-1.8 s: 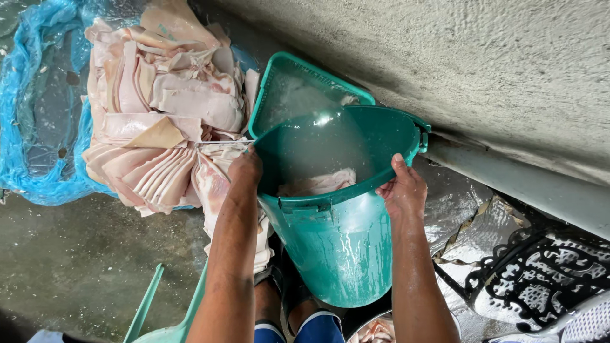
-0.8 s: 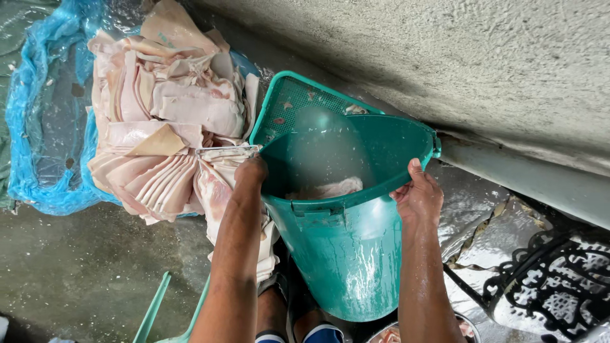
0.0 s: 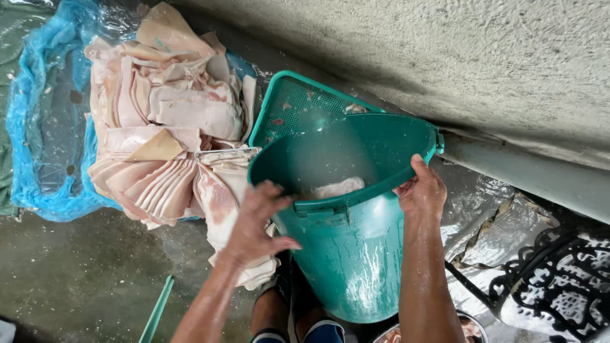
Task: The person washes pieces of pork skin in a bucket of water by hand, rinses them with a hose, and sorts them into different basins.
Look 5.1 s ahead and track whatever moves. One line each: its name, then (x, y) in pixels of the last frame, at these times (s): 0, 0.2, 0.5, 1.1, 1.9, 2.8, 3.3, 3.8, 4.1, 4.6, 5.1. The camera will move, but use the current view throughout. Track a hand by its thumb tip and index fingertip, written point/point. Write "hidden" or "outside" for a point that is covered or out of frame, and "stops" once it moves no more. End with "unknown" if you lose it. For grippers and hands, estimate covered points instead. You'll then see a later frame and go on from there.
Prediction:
green plastic bucket: (345, 210) (346, 215) (347, 215) (345, 211) (346, 217) (387, 258) (427, 339) outside outside outside outside
left hand: (291, 240)/(282, 202) (320, 230)/(302, 203) (317, 235)/(323, 201) (315, 231)/(328, 193) (317, 214)/(325, 176) (374, 323)/(379, 299) outside outside outside outside outside
right hand: (418, 159)/(411, 165) (416, 160)/(410, 166) (417, 161)/(411, 165) (352, 207)/(355, 187) (350, 189)/(363, 170) (418, 315)/(437, 300) outside outside outside outside outside

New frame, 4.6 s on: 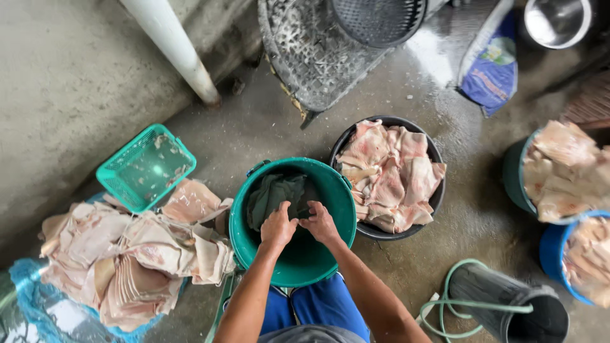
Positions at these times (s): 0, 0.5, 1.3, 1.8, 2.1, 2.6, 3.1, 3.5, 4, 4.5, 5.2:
green garden hose: (448, 303) (448, 303) (448, 303) (448, 303) (448, 303) (448, 303) (448, 303) (448, 303) (448, 303) (448, 303) outside
left hand: (297, 218)/(287, 201) (274, 248)/(265, 223) (404, 274)/(406, 254) (514, 311)/(510, 297) (560, 323)/(557, 311) (568, 331)/(563, 322) outside outside outside (520, 337)/(515, 332) outside
right hand: (299, 221)/(309, 200) (319, 248)/(329, 232) (396, 281)/(402, 268) (494, 319)/(494, 309) (534, 328)/(533, 321) outside/(548, 342) outside outside outside (484, 322)/(478, 318) outside

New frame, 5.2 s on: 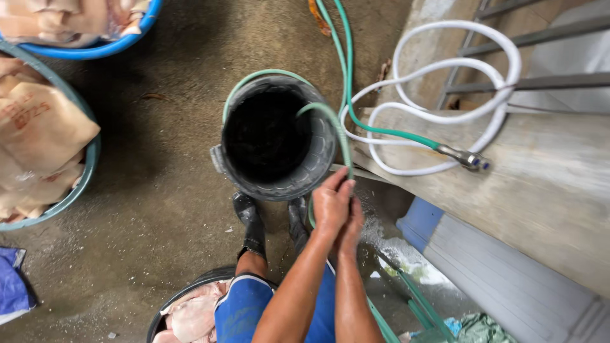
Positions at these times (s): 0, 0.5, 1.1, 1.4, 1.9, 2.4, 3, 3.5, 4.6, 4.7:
dark gray plastic bucket: (276, 138) (276, 138) (276, 138) (277, 136) (267, 133) (162, 311) outside outside outside outside
green garden hose: (347, 162) (409, 188) (345, 175) (318, 109) stops
left hand: (350, 180)/(343, 167) (419, 225)/(411, 204) (292, 161)/(289, 156) (250, 152)/(241, 148) (255, 152)/(242, 142) (231, 263)/(221, 263) outside outside outside outside
right hand: (353, 200)/(343, 189) (401, 241)/(403, 227) (354, 165)/(363, 158) (351, 138)/(376, 129) (358, 141)/(366, 133) (300, 173)/(302, 162) (229, 290)/(236, 272) outside outside outside

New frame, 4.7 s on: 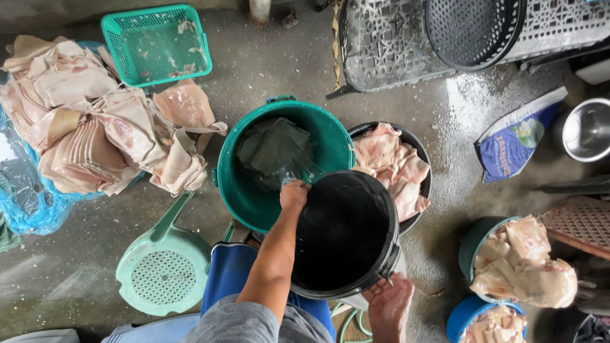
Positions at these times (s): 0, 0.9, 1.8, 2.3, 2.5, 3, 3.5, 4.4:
dark gray plastic bucket: (340, 235) (361, 222) (346, 215) (374, 232) (384, 261) outside outside outside
left hand: (309, 187)/(305, 184) (307, 195)/(300, 173) (272, 180)/(273, 173) (312, 203)/(312, 193) (376, 253)/(382, 235) outside/(422, 342) outside outside
right hand: (407, 276)/(389, 273) (317, 191)/(326, 188) (279, 168)/(283, 167) (340, 227)/(348, 221) (379, 278)/(390, 276) outside outside outside

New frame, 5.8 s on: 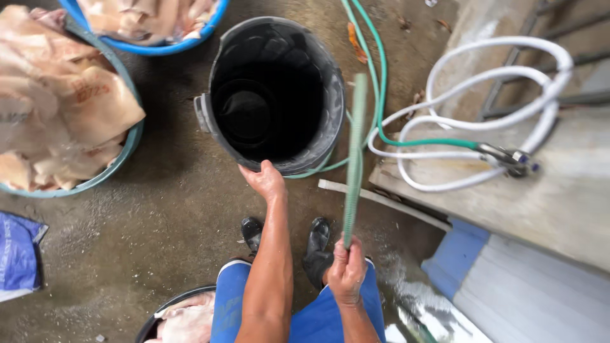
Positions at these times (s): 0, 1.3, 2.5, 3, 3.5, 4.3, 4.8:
dark gray plastic bucket: (274, 97) (288, 129) (234, 207) stops
green garden hose: (352, 200) (282, 172) (244, 240) stops
left hand: (264, 162)/(238, 155) (252, 166)/(232, 164) (373, 211)/(373, 199) (375, 230)/(376, 227) (354, 288)/(360, 267) outside outside
right hand: (341, 244)/(343, 237) (285, 183)/(293, 157) (369, 211)/(374, 206) (378, 233)/(379, 221) (362, 265)/(366, 251) (171, 328)/(171, 302) outside

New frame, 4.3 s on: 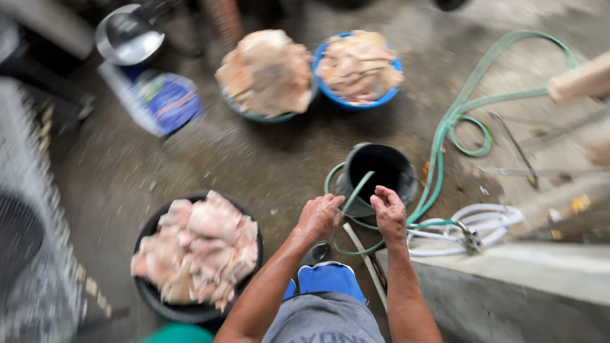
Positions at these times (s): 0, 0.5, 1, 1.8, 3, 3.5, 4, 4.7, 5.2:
left hand: (341, 216)/(343, 199) (206, 255)/(197, 245) outside outside outside outside outside outside outside
right hand: (374, 197)/(377, 189) (225, 217)/(221, 208) outside outside outside outside outside outside outside

